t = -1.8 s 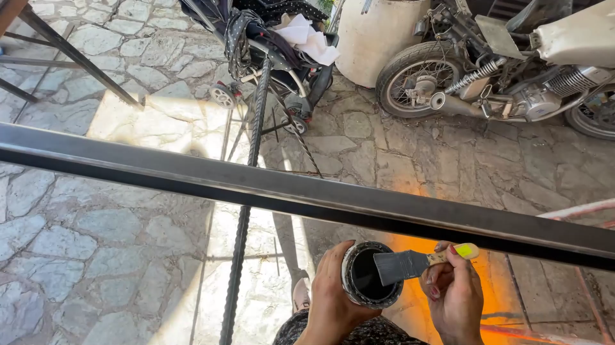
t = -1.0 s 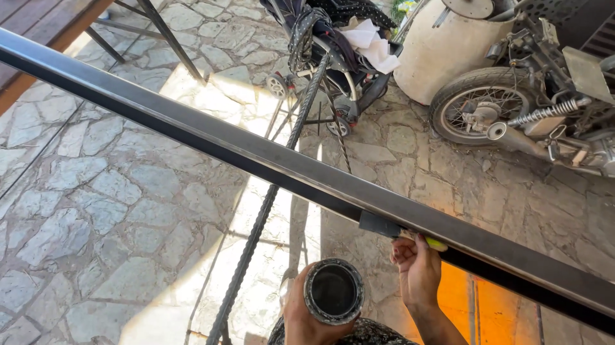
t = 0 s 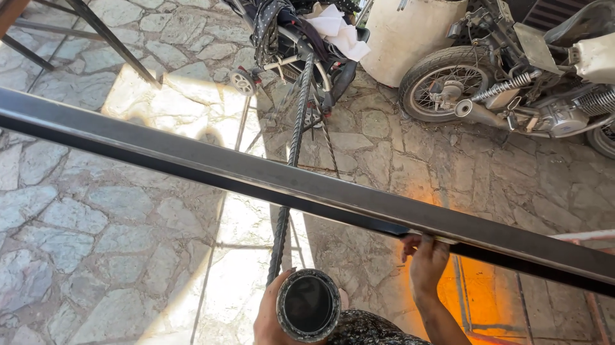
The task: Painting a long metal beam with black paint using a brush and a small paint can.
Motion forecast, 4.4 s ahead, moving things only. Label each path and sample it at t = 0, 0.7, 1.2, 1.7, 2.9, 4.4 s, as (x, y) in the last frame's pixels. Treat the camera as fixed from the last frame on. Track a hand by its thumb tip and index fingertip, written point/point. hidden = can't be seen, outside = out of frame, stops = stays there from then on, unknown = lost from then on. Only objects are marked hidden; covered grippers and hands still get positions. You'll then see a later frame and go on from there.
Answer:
small paint can: (307, 306) (307, 315) (314, 312) (334, 299) (364, 282) (359, 285)
paintbrush with wooden handle: (413, 233) (380, 221) (384, 221) (449, 268) (410, 271) (418, 235)
left hand: (334, 319)/(290, 272) (330, 334)/(289, 280) (336, 339)/(296, 275) (350, 327)/(318, 264) (374, 311)/(346, 251) (375, 310)/(344, 255)
right hand: (426, 229)/(411, 238) (393, 218)/(373, 231) (395, 221)/(385, 226) (473, 268)/(458, 266) (436, 263)/(420, 264) (436, 233)/(414, 240)

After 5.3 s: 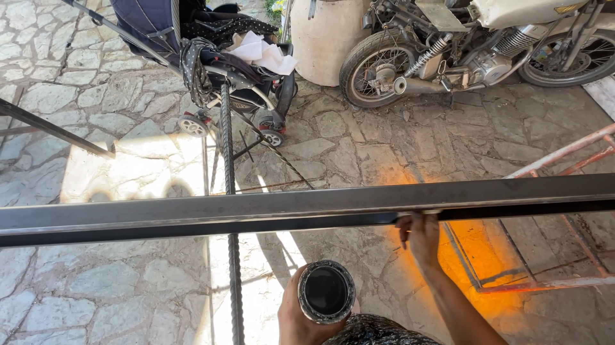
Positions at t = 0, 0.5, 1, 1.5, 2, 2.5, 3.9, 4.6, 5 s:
small paint can: (326, 292) (320, 303) (312, 310) (311, 306) (326, 298) (333, 288) (422, 271) (380, 289) (364, 291)
paintbrush with wooden handle: (401, 216) (420, 214) (356, 217) (403, 215) (400, 216) (456, 225) (463, 251) (412, 212) (450, 212)
left hand: (350, 313)/(309, 267) (349, 316)/(303, 273) (342, 320)/(292, 279) (340, 307)/(299, 275) (356, 312)/(306, 268) (357, 307)/(312, 261) (435, 296)/(396, 250) (402, 311)/(355, 270) (383, 315)/(339, 271)
right hand: (415, 210)/(405, 218) (433, 209)/(414, 227) (366, 210)/(350, 223) (418, 204)/(404, 219) (415, 204)/(399, 225) (476, 224)/(463, 229) (486, 232)/(468, 242) (427, 205)/(413, 221) (466, 207)/(456, 214)

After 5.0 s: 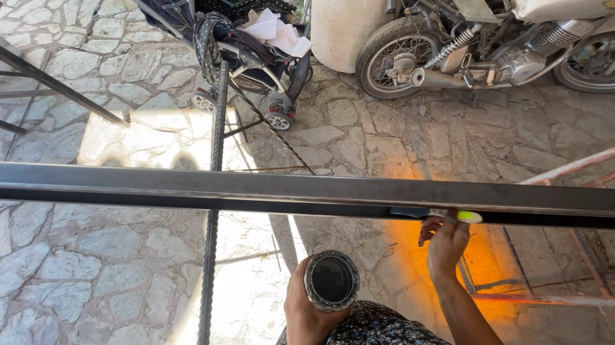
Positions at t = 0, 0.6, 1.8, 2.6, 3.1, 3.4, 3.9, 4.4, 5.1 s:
small paint can: (332, 281) (324, 279) (323, 279) (322, 276) (321, 276) (316, 277) (310, 282) (303, 279) (341, 277)
paintbrush with wooden handle: (434, 213) (459, 217) (411, 211) (462, 214) (449, 211) (435, 214) (392, 212) (451, 212) (495, 256)
left hand: (347, 307)/(310, 258) (343, 304)/(305, 255) (340, 303)/(309, 252) (339, 301)/(310, 249) (338, 300)/(311, 248) (334, 301)/(304, 251) (331, 295)/(303, 255) (335, 290)/(303, 255) (357, 301)/(325, 247)
right hand: (451, 210)/(440, 215) (475, 216)/(460, 224) (432, 202)/(412, 215) (481, 213)/(473, 214) (466, 207)/(452, 218) (456, 210)/(440, 217) (406, 207)/(408, 201) (471, 210)/(450, 217) (532, 251)/(511, 254)

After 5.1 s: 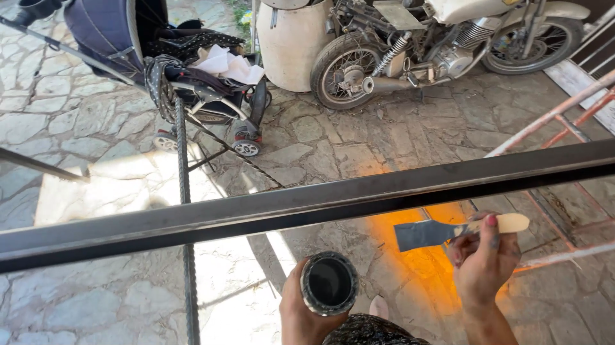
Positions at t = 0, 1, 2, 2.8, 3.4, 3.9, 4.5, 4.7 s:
small paint can: (329, 284) (451, 263) (386, 276) (380, 280) (377, 283) (366, 283) (372, 278) (368, 281)
paintbrush with wooden handle: (461, 230) (484, 247) (436, 196) (425, 200) (407, 204) (400, 204) (448, 199) (469, 194)
left hand: (349, 304)/(308, 258) (467, 282)/(420, 247) (413, 296)/(359, 257) (404, 303)/(352, 260) (405, 299)/(352, 262) (394, 298)/(342, 260) (397, 301)/(348, 253) (396, 299)/(349, 257)
right hand: (490, 218)/(474, 225) (490, 240)/(477, 241) (449, 191)/(441, 192) (439, 189)/(437, 187) (420, 194)/(414, 201) (411, 198)/(401, 211) (462, 191)/(461, 192) (487, 187)/(478, 184)

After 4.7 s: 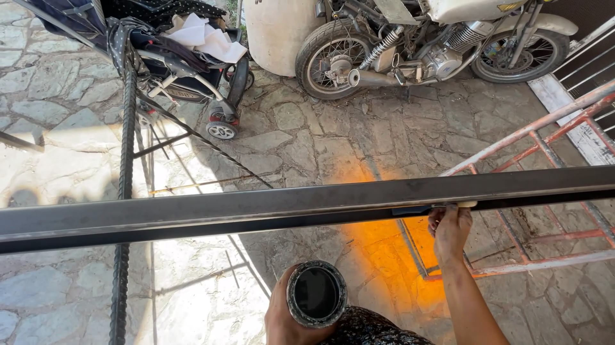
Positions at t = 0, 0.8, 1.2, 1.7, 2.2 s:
small paint can: (316, 294) (341, 301) (367, 303) (379, 304) (373, 306)
paintbrush with wooden handle: (433, 207) (441, 204) (445, 205) (469, 200) (461, 203)
left hand: (342, 316)/(300, 266) (371, 319)/(319, 272) (398, 310)/(350, 274) (415, 318)/(359, 279) (408, 317)/(362, 282)
right hand: (452, 201)/(444, 198) (455, 198)/(447, 203) (459, 196)/(455, 200) (486, 197)/(478, 204) (472, 199)/(471, 219)

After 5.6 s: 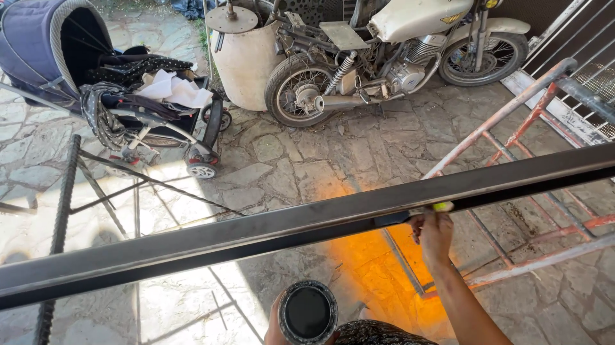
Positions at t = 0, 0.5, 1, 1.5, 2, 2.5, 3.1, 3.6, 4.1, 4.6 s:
small paint can: (308, 312) (378, 282) (418, 282) (405, 273) (372, 282) (353, 293) (347, 300) (349, 305) (355, 306) (361, 303)
paintbrush with wooden handle: (413, 213) (472, 236) (434, 269) (429, 258) (431, 231) (401, 215) (409, 212) (388, 216) (413, 210) (425, 209)
left hand: (346, 327)/(296, 285) (397, 303)/(355, 259) (434, 304)/(391, 262) (420, 297)/(379, 256) (390, 301)/(348, 260) (373, 315)/(331, 271) (370, 317)/(325, 276) (379, 320)/(329, 281) (382, 319)/(335, 280) (388, 318)/(341, 278)
right hand: (425, 211)/(410, 224) (496, 224)/(480, 225) (438, 265)/(428, 266) (439, 247)/(425, 250) (450, 218)/(441, 234) (415, 207)/(398, 227) (419, 205)/(411, 216) (406, 206)/(396, 221) (425, 208)/(418, 213) (436, 201)/(423, 220)

